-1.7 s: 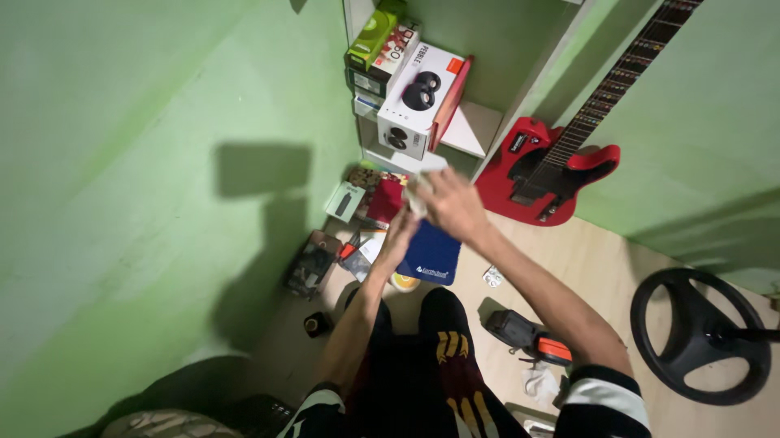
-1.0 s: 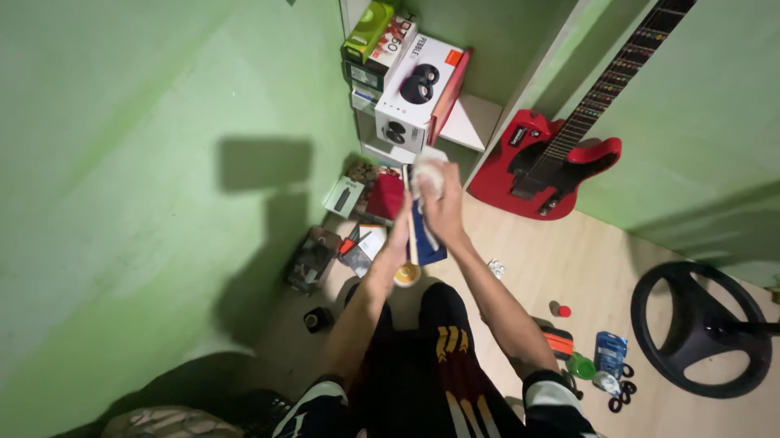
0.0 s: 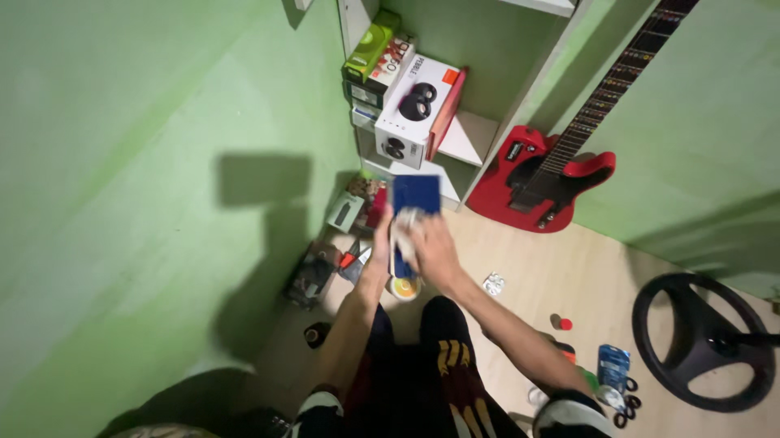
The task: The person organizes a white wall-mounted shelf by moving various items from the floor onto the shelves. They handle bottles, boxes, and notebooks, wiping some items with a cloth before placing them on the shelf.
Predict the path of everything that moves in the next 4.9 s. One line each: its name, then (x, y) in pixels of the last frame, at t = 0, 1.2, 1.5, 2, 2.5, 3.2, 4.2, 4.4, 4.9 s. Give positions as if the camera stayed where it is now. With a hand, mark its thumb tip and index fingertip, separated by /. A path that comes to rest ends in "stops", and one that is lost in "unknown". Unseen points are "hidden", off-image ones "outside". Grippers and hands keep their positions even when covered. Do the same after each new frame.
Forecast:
dark blue notebook: (417, 213) (446, 226) (453, 228) (452, 245) (486, 237) (467, 215) (449, 92) stops
white cloth: (407, 234) (467, 270) (469, 273) (478, 278) (474, 295) (476, 270) (456, 139) (464, 164) (429, 228)
left hand: (388, 208)/(423, 209) (434, 218)/(418, 209) (437, 210)/(431, 203) (416, 206)/(420, 211) (441, 253)/(449, 255) (434, 235)/(434, 223) (366, 226)/(371, 225) stops
right hand: (414, 253)/(405, 225) (443, 250)/(443, 247) (448, 253)/(449, 251) (453, 270)/(457, 262) (488, 267)/(481, 248) (466, 238)/(467, 232) (453, 113)/(454, 111) (470, 153)/(471, 148) (409, 204)/(410, 208)

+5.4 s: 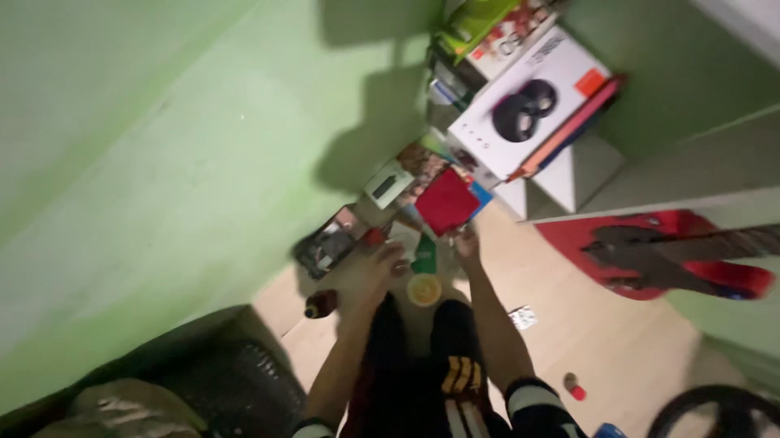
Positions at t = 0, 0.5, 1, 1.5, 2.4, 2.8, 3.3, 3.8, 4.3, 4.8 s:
white cloth: (450, 253) (465, 311) (475, 371) (346, 292) (429, 245) (428, 228) (420, 220) (440, 218) (424, 268) (389, 253)
red card with gold lettering: (446, 202) (432, 222) (430, 306) (310, 251) (290, 252) stops
book with group photo cover: (422, 164) (422, 164) (422, 164) (422, 164) (422, 164) (422, 164) (419, 172) (430, 167) (370, 225) (293, 252)
left hand: (396, 252)/(400, 245) (411, 247)/(401, 214) (391, 310)/(401, 284) (263, 318)/(265, 297) (337, 278)/(344, 264) (338, 273)/(348, 260) (332, 282)/(341, 271) (331, 286)/(342, 274) (330, 272)/(332, 258) (273, 272)/(274, 261)
right hand: (445, 223)/(446, 218) (459, 314)/(457, 302) (468, 348)/(470, 340) (334, 260)/(333, 262) (429, 218)/(434, 213) (428, 204)/(433, 197) (422, 197)/(422, 194) (445, 195)/(443, 190) (413, 239)/(411, 235) (385, 230)/(399, 216)

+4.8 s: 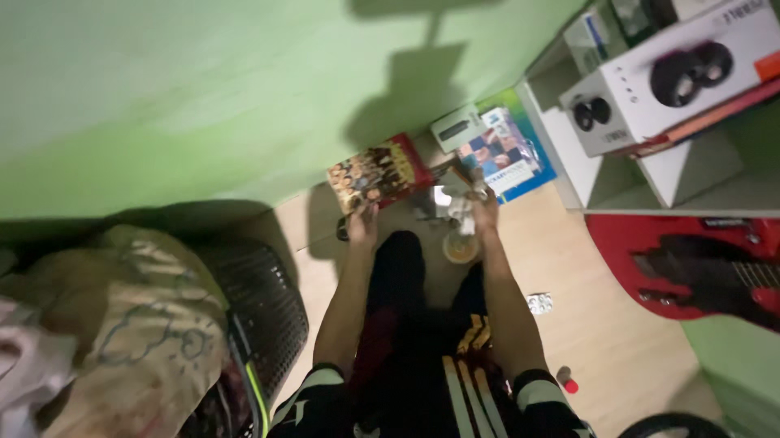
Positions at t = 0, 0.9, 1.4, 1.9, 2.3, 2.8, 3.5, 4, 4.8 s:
white cloth: (461, 209) (490, 203) (504, 197) (510, 280) (578, 394) (528, 260) (616, 288) (593, 268) (606, 319)
white spiral notebook with checkered cover: (498, 156) (498, 156) (526, 146) (580, 251) (582, 304) (575, 346) (597, 435) (638, 408) (583, 352)
left hand: (361, 184)/(362, 175) (435, 188)/(440, 181) (470, 137)/(474, 136) (519, 210)/(533, 203) (523, 242)/(542, 219) (511, 236)/(539, 240) (542, 265)/(564, 267) (563, 246)/(583, 234) (566, 259)/(591, 257)
right hand: (467, 186)/(482, 178) (497, 181)/(483, 178) (512, 175)/(529, 168) (536, 258)/(543, 242) (577, 376)/(579, 360) (503, 289)/(538, 255) (588, 296)/(617, 282) (602, 287)/(621, 269) (609, 321)/(639, 307)

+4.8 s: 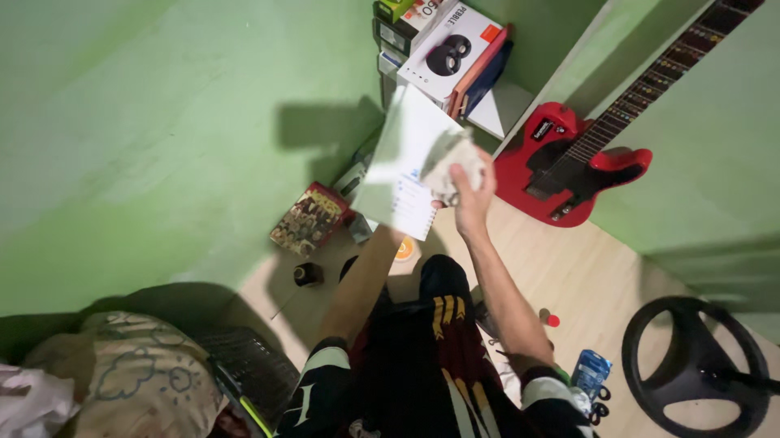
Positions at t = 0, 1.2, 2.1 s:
white cloth: (453, 170) (463, 204) (478, 112)
white spiral notebook with checkered cover: (408, 161) (472, 145) (496, 65)
left hand: (420, 162)/(438, 155) (457, 144)/(455, 142) (466, 109)/(467, 85)
right hand: (453, 168)/(464, 151) (438, 219)/(470, 172) (462, 123)/(486, 95)

